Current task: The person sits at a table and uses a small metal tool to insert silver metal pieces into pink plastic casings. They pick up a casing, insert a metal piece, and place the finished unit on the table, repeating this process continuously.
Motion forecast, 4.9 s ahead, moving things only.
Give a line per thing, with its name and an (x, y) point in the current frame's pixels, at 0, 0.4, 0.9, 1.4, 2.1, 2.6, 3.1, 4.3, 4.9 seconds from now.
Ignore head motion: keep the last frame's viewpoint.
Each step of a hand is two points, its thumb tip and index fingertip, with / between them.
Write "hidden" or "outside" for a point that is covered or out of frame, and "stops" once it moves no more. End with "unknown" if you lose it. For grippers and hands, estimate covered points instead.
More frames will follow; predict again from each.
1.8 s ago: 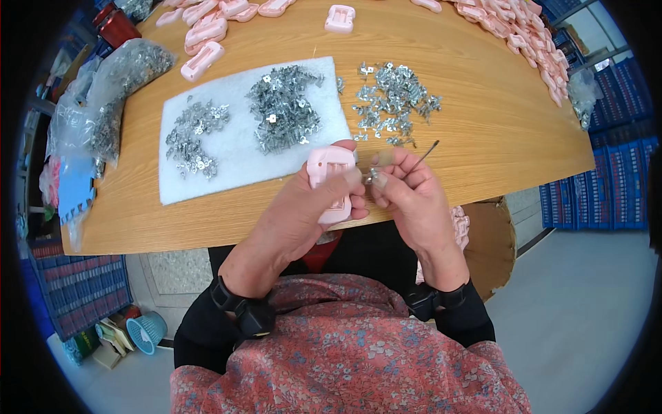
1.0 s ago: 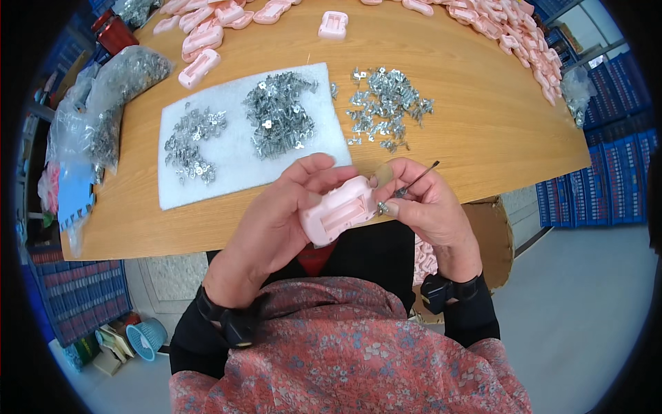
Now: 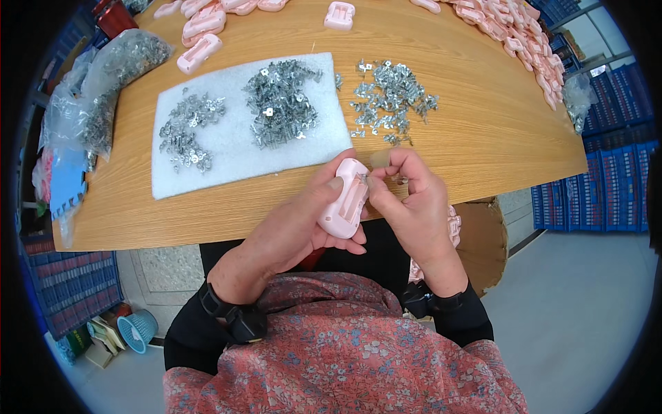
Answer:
pink plastic casing: (344, 198) (345, 196) (344, 200) (350, 219) (309, 195) (311, 189) (383, 178) (223, 236) (224, 233)
small metal screwdriver: (402, 180) (404, 178) (406, 175) (403, 184) (398, 182) (377, 215) hidden hidden (217, 158)
left hand: (336, 174)/(352, 159) (334, 176)/(348, 160) (334, 177)/(353, 163) (340, 198)/(354, 175) (317, 173)/(346, 166) (318, 167)/(344, 160) (348, 187)/(356, 160) (207, 219)/(254, 204) (215, 220)/(254, 202)
right hand: (373, 182)/(380, 164) (374, 182)/(384, 167) (366, 182)/(371, 172) (365, 194)/(367, 187) (351, 182)/(359, 159) (339, 201)/(346, 178) (404, 198)/(396, 167) (222, 146)/(217, 133) (219, 158)/(212, 148)

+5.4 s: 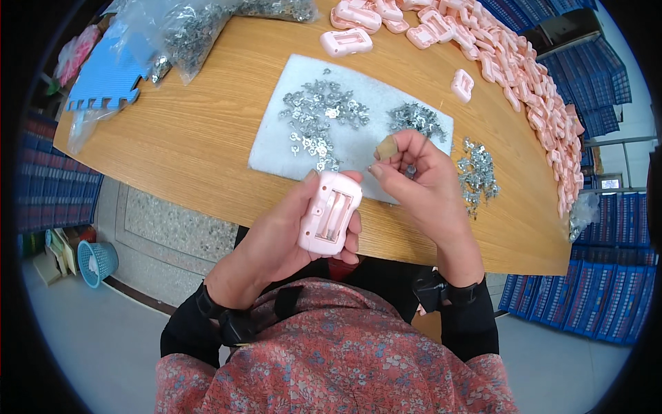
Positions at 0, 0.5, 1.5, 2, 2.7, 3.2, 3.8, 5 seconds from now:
pink plastic casing: (330, 213) (340, 210) (352, 216) (358, 223) (340, 226) (339, 235) (335, 219) (393, 202)
small metal screwdriver: (410, 171) (422, 186) (417, 191) (418, 204) (409, 210) (407, 199) (448, 200) (466, 213)
silver metal contact piece: (369, 169) (362, 190) (367, 197) hidden hidden hidden hidden hidden
left hand: (310, 170)/(359, 180) (320, 168)/(366, 177) (344, 181)/(366, 173) (360, 208)/(368, 189) (347, 204)/(380, 209) (352, 220)/(368, 225) (336, 202)/(350, 174) (424, 207)/(417, 177)
right hand: (378, 166)/(382, 157) (369, 192)/(380, 180) (379, 195)/(379, 181) (382, 206)/(381, 189) (371, 218)/(370, 192) (370, 219)/(375, 212) (430, 196)/(438, 183) (434, 213)/(439, 196)

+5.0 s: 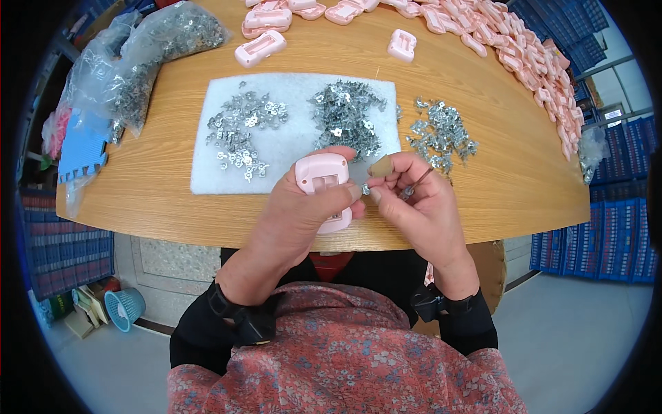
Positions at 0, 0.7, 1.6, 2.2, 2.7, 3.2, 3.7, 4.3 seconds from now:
pink plastic casing: (325, 193) (334, 206) (339, 217) (331, 216) (314, 218) (360, 216) (477, 262) hidden
small metal screwdriver: (417, 183) (388, 184) (395, 179) (410, 186) (394, 189) (435, 200) (468, 187) (495, 177)
silver metal contact piece: (366, 189) (345, 182) (350, 195) hidden hidden hidden hidden hidden
left hand: (357, 189)/(351, 158) (319, 165)/(363, 175) (330, 176)/(353, 173) (336, 193)/(354, 190) (325, 189)/(359, 192) (362, 194)/(387, 196) (333, 197)/(341, 186) (342, 197)/(349, 188)
right hand: (375, 193)/(378, 172) (354, 181)/(359, 163) (359, 191)/(357, 179) (372, 194)/(371, 173) (352, 204)/(353, 193) (395, 206)/(385, 189) (503, 268)/(502, 264) (486, 174)/(475, 174)

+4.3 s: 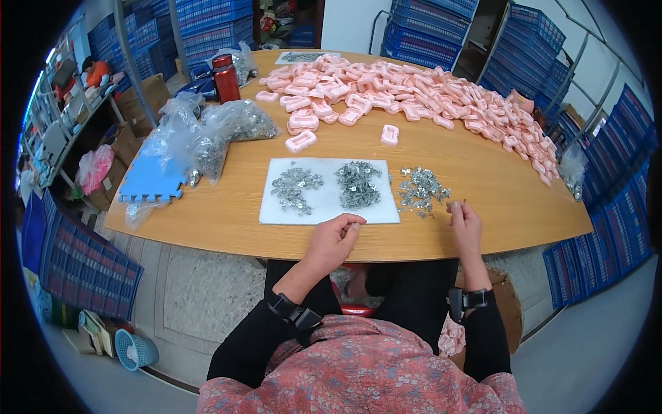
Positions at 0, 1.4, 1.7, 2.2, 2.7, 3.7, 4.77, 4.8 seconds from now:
pink plastic casing: (301, 142) (321, 136) (317, 128) (331, 132) (349, 124) (352, 231) stops
small metal screwdriver: (462, 205) (457, 207) (458, 203) (454, 207) (445, 214) (391, 169) hidden hidden
left hand: (357, 228)/(361, 225) (320, 142)/(317, 128) (313, 143)/(307, 126) (329, 144)/(323, 128) (355, 141)/(340, 127) (343, 206)/(365, 215) (361, 223)/(367, 216) (363, 220)/(368, 213)
right hand: (454, 204)/(449, 209) (452, 211)/(450, 219) (448, 205)/(447, 204) (446, 208)/(443, 209) (441, 217)/(439, 225) (396, 181)/(396, 172) (402, 179)/(404, 176) (404, 182)/(407, 179)

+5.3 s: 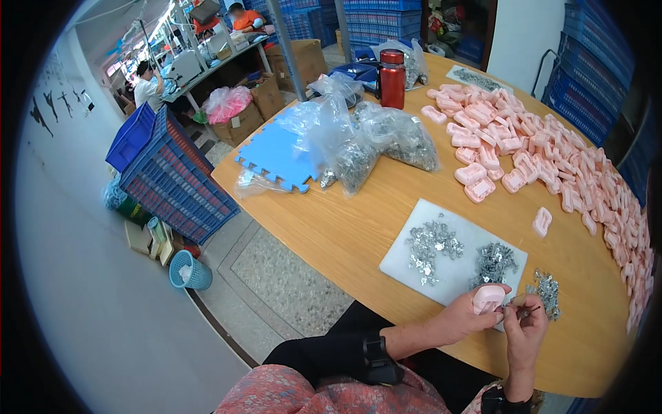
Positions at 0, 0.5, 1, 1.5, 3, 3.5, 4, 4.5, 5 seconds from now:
pink plastic casing: (488, 301) (489, 300) (495, 311) (472, 316) (475, 330) (474, 332) (474, 332) (475, 344) (472, 321)
small metal screwdriver: (523, 308) (520, 316) (525, 320) (530, 323) (523, 335) (511, 333) (512, 336) stops
silver metal contact piece: (504, 308) (499, 310) (498, 326) (503, 316) (504, 329) (489, 323) (487, 324) hidden hidden
left hand: (499, 317)/(508, 290) (492, 311)/(504, 290) (494, 321)/(507, 301) (475, 281)/(499, 302) (482, 314)/(490, 318) (481, 317)/(488, 316) (481, 316)/(489, 315) (480, 331)/(489, 323) (484, 309)/(495, 320)
right hand: (507, 311)/(514, 308) (505, 318)/(511, 312) (500, 325)/(508, 317) (506, 323)/(515, 317) (507, 334)/(517, 322) (495, 331)/(504, 322) (495, 330)/(505, 322) (494, 335)/(495, 329) (495, 328)/(501, 315)

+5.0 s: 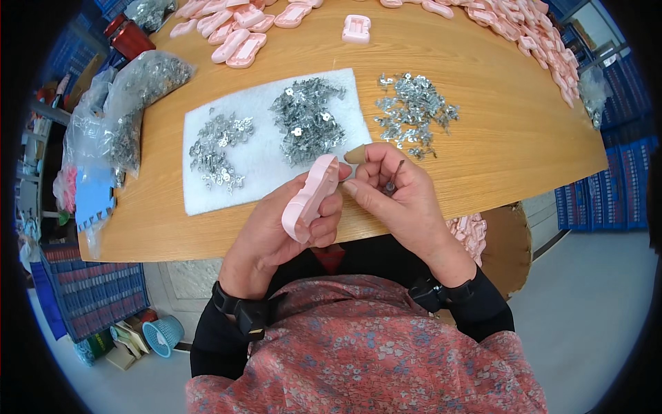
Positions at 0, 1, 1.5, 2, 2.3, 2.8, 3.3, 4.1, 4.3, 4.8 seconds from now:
pink plastic casing: (310, 198) (311, 184) (380, 196) (291, 245) (272, 231) (238, 218) (236, 219) (255, 196) (261, 193) (274, 187)
small metal screwdriver: (394, 177) (369, 221) (360, 194) (350, 168) (291, 179) (286, 174) (302, 155) (315, 152) (332, 140) (339, 143)
silver metal contact piece: hidden hidden hidden hidden hidden hidden (284, 157) (278, 183) (285, 175) (293, 172)
left hand: (313, 173)/(347, 173) (313, 163)/(337, 153) (346, 190)/(360, 163) (285, 233)/(320, 206) (274, 229)/(290, 193) (236, 204)/(245, 175) (233, 204)/(241, 175) (267, 183)/(265, 151) (272, 177)/(274, 146) (283, 167)/(288, 145)
right hand: (350, 184)/(350, 162) (335, 208)/(337, 176) (402, 200)/(387, 175) (324, 169)/(318, 156) (303, 165)/(284, 156) (299, 164)/(282, 154) (302, 158)/(286, 145) (288, 179)/(278, 155) (292, 168)/(290, 143) (302, 162)/(297, 143)

